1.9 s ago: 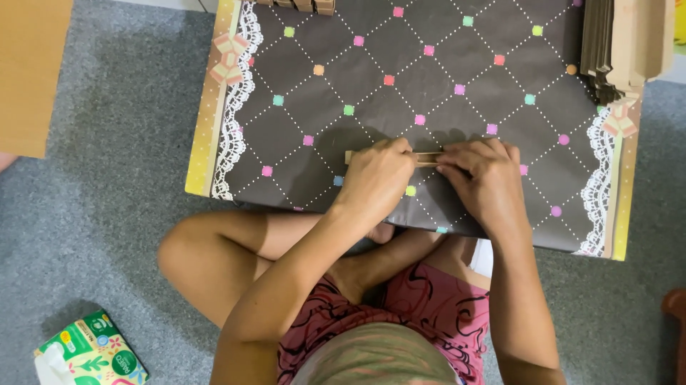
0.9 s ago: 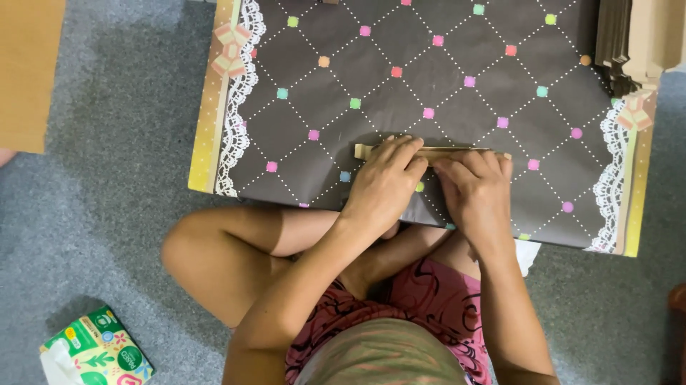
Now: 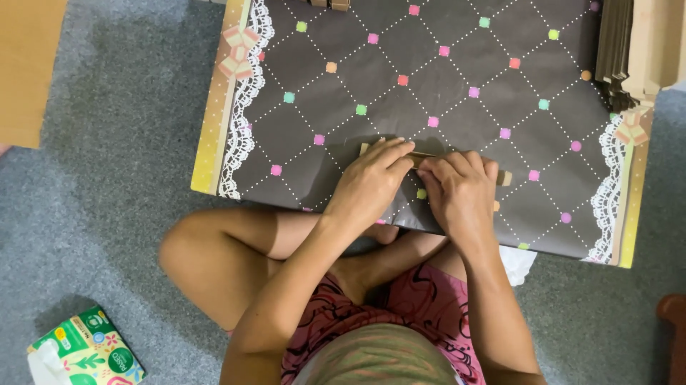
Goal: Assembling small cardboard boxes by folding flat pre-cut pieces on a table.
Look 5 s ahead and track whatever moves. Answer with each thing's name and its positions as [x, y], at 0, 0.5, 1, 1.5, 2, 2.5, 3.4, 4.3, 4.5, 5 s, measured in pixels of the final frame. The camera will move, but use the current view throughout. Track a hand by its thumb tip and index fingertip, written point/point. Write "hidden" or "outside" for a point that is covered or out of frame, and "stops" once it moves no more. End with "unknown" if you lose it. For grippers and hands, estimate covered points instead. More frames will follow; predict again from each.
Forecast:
left hand: [408, 164]/[410, 158] [407, 163]/[410, 155] [404, 159]/[412, 154] [403, 161]/[411, 157] [407, 177]/[406, 177] [430, 157]/[430, 128] [431, 146]/[438, 111] [429, 145]/[443, 113] [428, 145]/[437, 112] [428, 148]/[428, 112]
right hand: [418, 172]/[422, 168] [424, 162]/[428, 148] [442, 160]/[443, 151] [469, 158]/[471, 153] [438, 172]/[449, 160] [439, 163]/[448, 145] [446, 150]/[458, 113] [445, 151]/[453, 115] [445, 149]/[451, 114] [455, 130]/[461, 101]

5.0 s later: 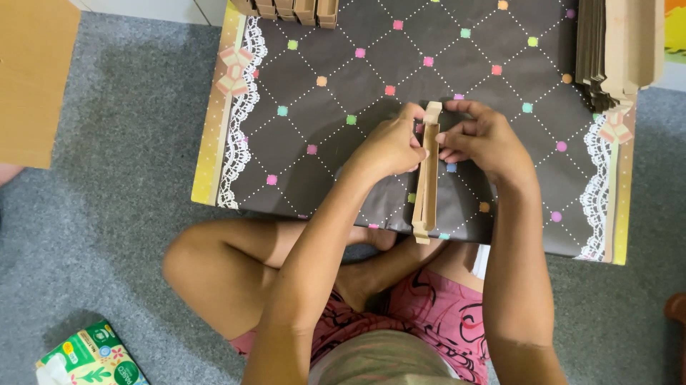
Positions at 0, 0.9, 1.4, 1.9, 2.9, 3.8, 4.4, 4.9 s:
narrow brown cardboard box: [428, 172] [428, 178] [429, 180] [430, 179] [435, 157] [434, 162] [433, 155] [436, 156]
left hand: [419, 155]/[417, 120] [418, 153]/[420, 125] [421, 152]/[423, 133] [422, 153]/[423, 121] [427, 166]/[431, 153] [410, 209]/[428, 180] [419, 204]/[426, 177] [416, 204]/[426, 180]
right hand: [444, 137]/[449, 109] [434, 132]/[434, 125] [441, 124]/[434, 126] [440, 127]/[437, 120] [440, 157]/[449, 153] [437, 215]/[434, 184] [432, 206]/[433, 199] [433, 223]/[432, 202]

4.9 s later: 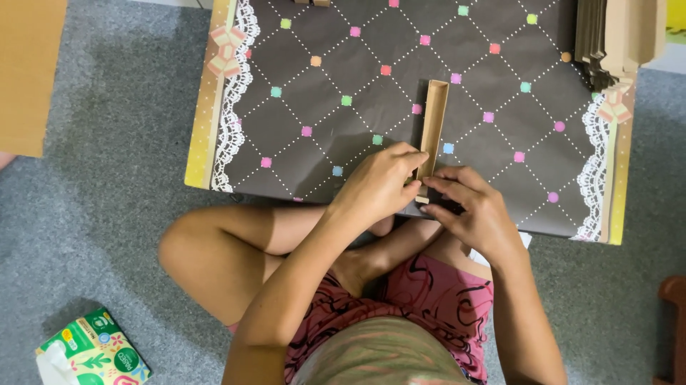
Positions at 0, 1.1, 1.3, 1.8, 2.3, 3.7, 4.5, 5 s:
narrow brown cardboard box: [432, 137] [434, 127] [435, 126] [436, 127] [437, 125] [445, 153] [425, 169] [429, 171]
left hand: [412, 187]/[422, 162] [418, 174]/[417, 173] [419, 174]/[415, 173] [419, 175]/[418, 171] [421, 172]/[424, 166] [411, 179]/[411, 175] stops
right hand: [429, 206]/[428, 184] [434, 178]/[432, 174] [431, 180]/[432, 173] [427, 178]/[428, 171] [432, 185]/[432, 181] [422, 173]/[423, 171] [420, 182]/[422, 181] [435, 186]/[443, 180]

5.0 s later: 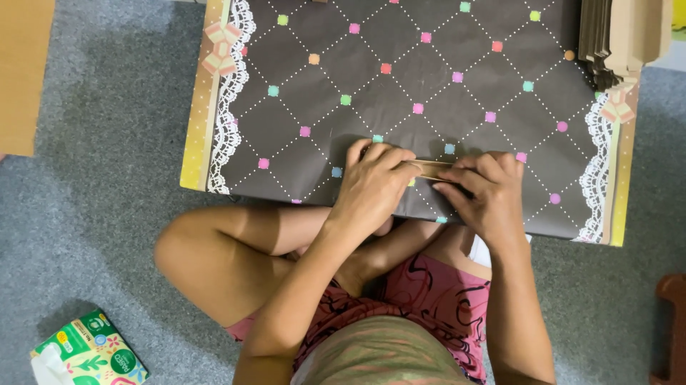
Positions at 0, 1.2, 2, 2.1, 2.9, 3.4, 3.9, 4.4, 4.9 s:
narrow brown cardboard box: [429, 169] [399, 152] [441, 142] [442, 140] [417, 164] [421, 162] [429, 160] [428, 160] [422, 165]
left hand: [411, 175]/[415, 172] [413, 172]/[434, 161] [414, 200]/[422, 176] [410, 194]/[416, 178] [397, 177]/[397, 173] [391, 176]/[395, 170] [400, 204]/[390, 169] [386, 176]/[393, 171] [428, 174]/[433, 166]
right hand: [435, 184]/[443, 178] [433, 194]/[452, 172] [420, 194]/[423, 184] [426, 194]/[426, 180] [422, 171]/[425, 165] [446, 168]/[450, 164] [461, 168]/[467, 164] [470, 173]/[481, 150] [462, 181]/[477, 169]

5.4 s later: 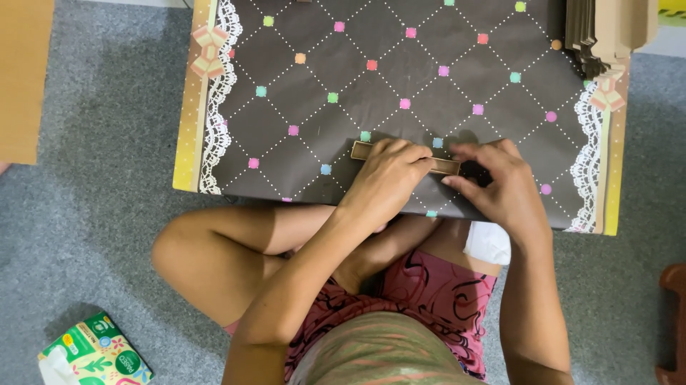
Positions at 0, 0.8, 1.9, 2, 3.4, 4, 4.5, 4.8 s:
left hand: [421, 169]/[431, 167] [413, 160]/[435, 154] [401, 149]/[400, 156] [401, 153]/[398, 159] [373, 163]/[374, 162] [392, 168]/[389, 168] [395, 165]/[398, 165] [397, 163]/[397, 161]
right hand: [449, 182]/[455, 155] [440, 166]/[441, 163] [437, 172]/[437, 167] [438, 170]/[439, 168] [438, 165]/[441, 160] [418, 170]/[421, 165] [421, 170]/[425, 166] [440, 171]/[441, 165]

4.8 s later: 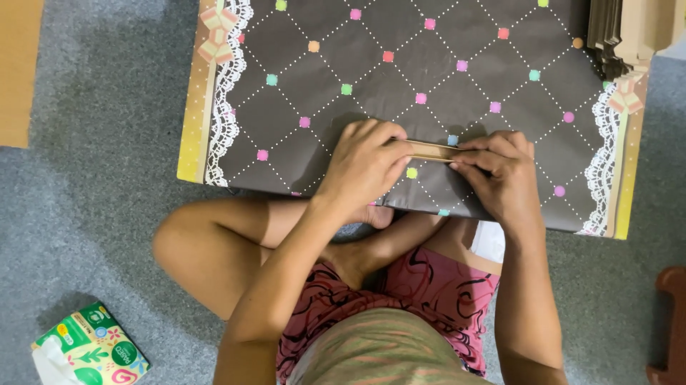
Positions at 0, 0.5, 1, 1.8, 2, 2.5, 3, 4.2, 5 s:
narrow brown cardboard box: [420, 150] [419, 151] [430, 160] [428, 160] [431, 156] [428, 150] [422, 145] [426, 143] [360, 6]
left hand: [408, 157]/[408, 155] [423, 157]/[423, 156] [429, 162]/[428, 167] [424, 157]/[428, 165] [426, 157]/[428, 163] [410, 160]/[408, 160] [386, 158]/[388, 155] [409, 143]/[417, 128] [335, 74]/[335, 69]
right hand: [451, 166]/[452, 160] [449, 170]/[477, 142] [466, 153]/[470, 150] [458, 164]/[460, 137] [452, 163]/[455, 151] [455, 159]/[460, 150] [462, 154]/[463, 141] [461, 153]/[460, 138] [464, 129]/[482, 93]

